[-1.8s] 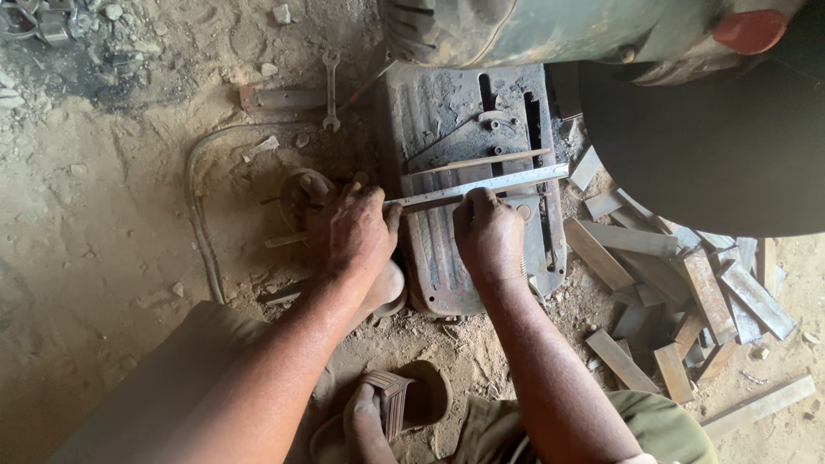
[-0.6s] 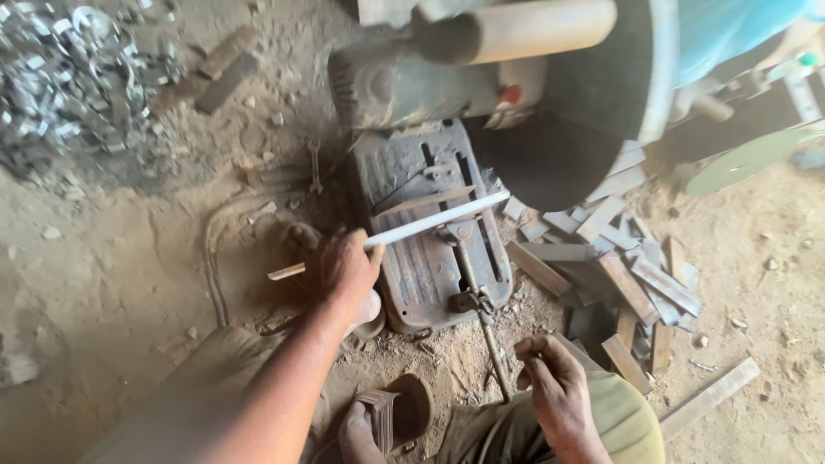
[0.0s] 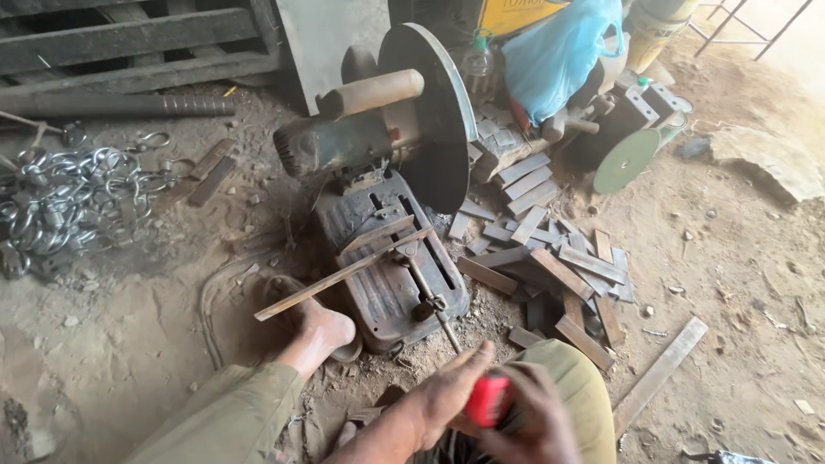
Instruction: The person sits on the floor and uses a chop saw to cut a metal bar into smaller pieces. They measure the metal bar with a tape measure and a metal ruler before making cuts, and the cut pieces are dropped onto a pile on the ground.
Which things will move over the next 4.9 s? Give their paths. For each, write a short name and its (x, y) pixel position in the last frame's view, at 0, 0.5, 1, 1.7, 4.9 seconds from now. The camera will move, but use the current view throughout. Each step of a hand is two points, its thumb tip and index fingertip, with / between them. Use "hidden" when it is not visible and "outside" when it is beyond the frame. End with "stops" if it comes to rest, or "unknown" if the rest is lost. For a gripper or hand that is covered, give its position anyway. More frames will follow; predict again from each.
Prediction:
left hand: (485, 348)/(495, 356) (373, 334)/(363, 325) (308, 311)/(293, 298) (330, 278)/(313, 267) unknown
right hand: (488, 420)/(504, 373) (613, 438)/(627, 432) (556, 400)/(568, 389) (512, 337)/(531, 328) unknown

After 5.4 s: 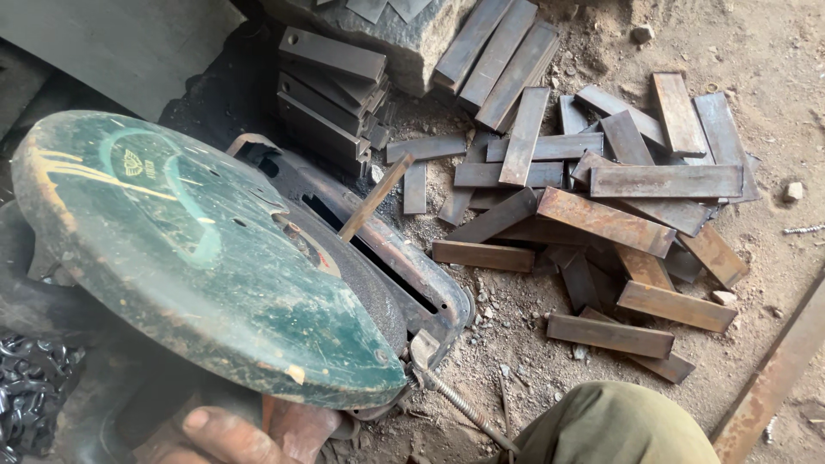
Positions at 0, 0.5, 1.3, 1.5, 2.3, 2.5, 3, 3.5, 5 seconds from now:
long rusty flat metal bar: hidden (336, 230) (309, 263) (306, 266) (314, 265) (315, 264) (317, 263) (314, 263) (295, 280)
green chop saw: hidden (199, 285) (173, 291) (137, 279) (87, 298) stops
threaded vise screw with jaw: (436, 380) (436, 380) (436, 380) (436, 380) (423, 330) (412, 338) (418, 339) (437, 311) (427, 303)

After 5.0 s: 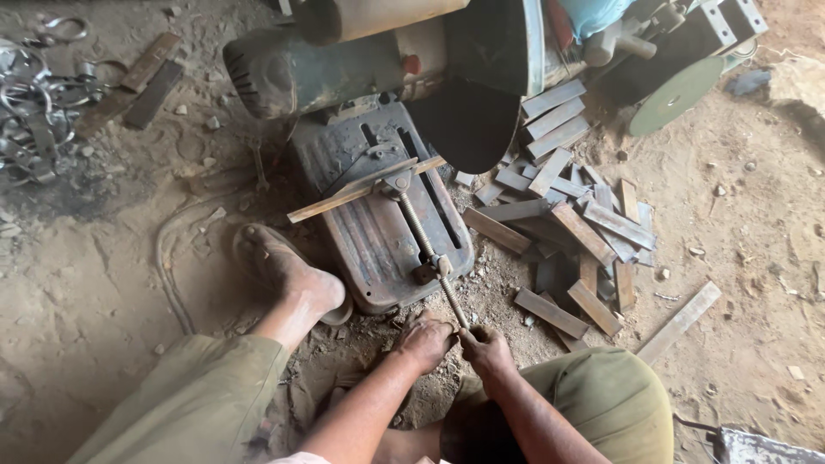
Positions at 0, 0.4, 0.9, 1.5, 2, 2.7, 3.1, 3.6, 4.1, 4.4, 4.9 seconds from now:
green chop saw: (406, 77) (406, 77) (406, 77) (406, 77) (406, 77) (406, 77) (406, 77) (406, 77) (436, 46) (405, 79) (403, 103)
threaded vise screw with jaw: (434, 263) (432, 259) (431, 254) (420, 258) (426, 256) (413, 262) (407, 266) (401, 271) (454, 256) stops
small bent metal rod: (454, 335) (448, 340) (467, 327) (468, 323) (465, 324) (459, 332) hidden hidden hidden (500, 307) (500, 307)
left hand: (450, 336)/(445, 341) (452, 313)/(453, 319) (454, 293)/(465, 309) (449, 332)/(442, 332) (457, 339)/(435, 334) (459, 335)/(459, 347) (457, 332)/(446, 338) (459, 329)/(444, 336) outside (448, 99)/(378, 57) (459, 182)/(427, 147)
right hand: (460, 329)/(458, 340) (464, 328)/(467, 339) (475, 325)/(475, 315) (480, 305)/(482, 309) (468, 304)/(471, 316) (455, 290)/(464, 307) (451, 284)/(452, 306) (440, 291)/(439, 314) (502, 246)/(500, 255) (531, 232)/(524, 242) (545, 224)/(535, 234)

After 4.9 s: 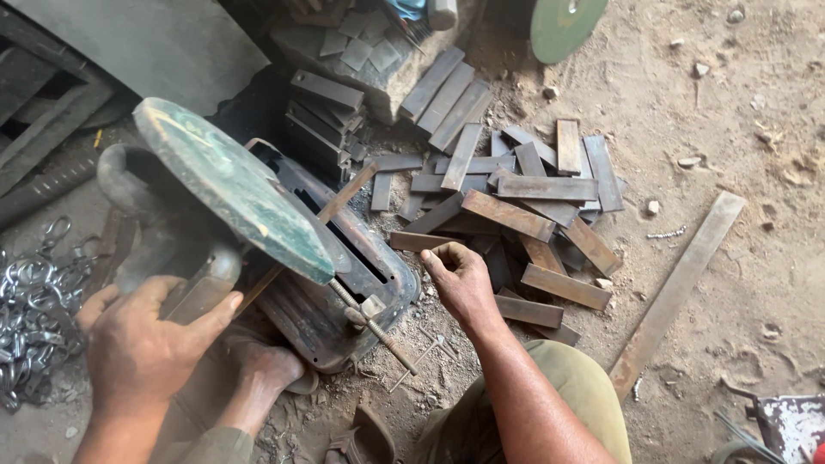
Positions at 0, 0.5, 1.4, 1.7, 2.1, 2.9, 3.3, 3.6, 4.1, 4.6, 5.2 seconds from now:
green chop saw: (219, 219) (213, 222) (222, 223) (197, 226) (194, 216) (196, 210) stops
left hand: (238, 304)/(185, 294) (228, 312)/(189, 304) (235, 304)/(188, 303) (156, 299)/(183, 298) (200, 291)/(207, 289) (198, 300)/(204, 294) (197, 301)/(202, 289) (200, 300)/(202, 288) (205, 297)/(206, 287) stops
right hand: (424, 254)/(427, 262) (436, 248)/(439, 255) (395, 247)/(402, 250) (130, 277)/(140, 264) (136, 266)/(148, 260) (155, 261)/(170, 253) (156, 259)/(168, 253) (152, 261)/(169, 252) (159, 258)/(170, 249) (151, 266)/(169, 257) (160, 260)/(175, 253)

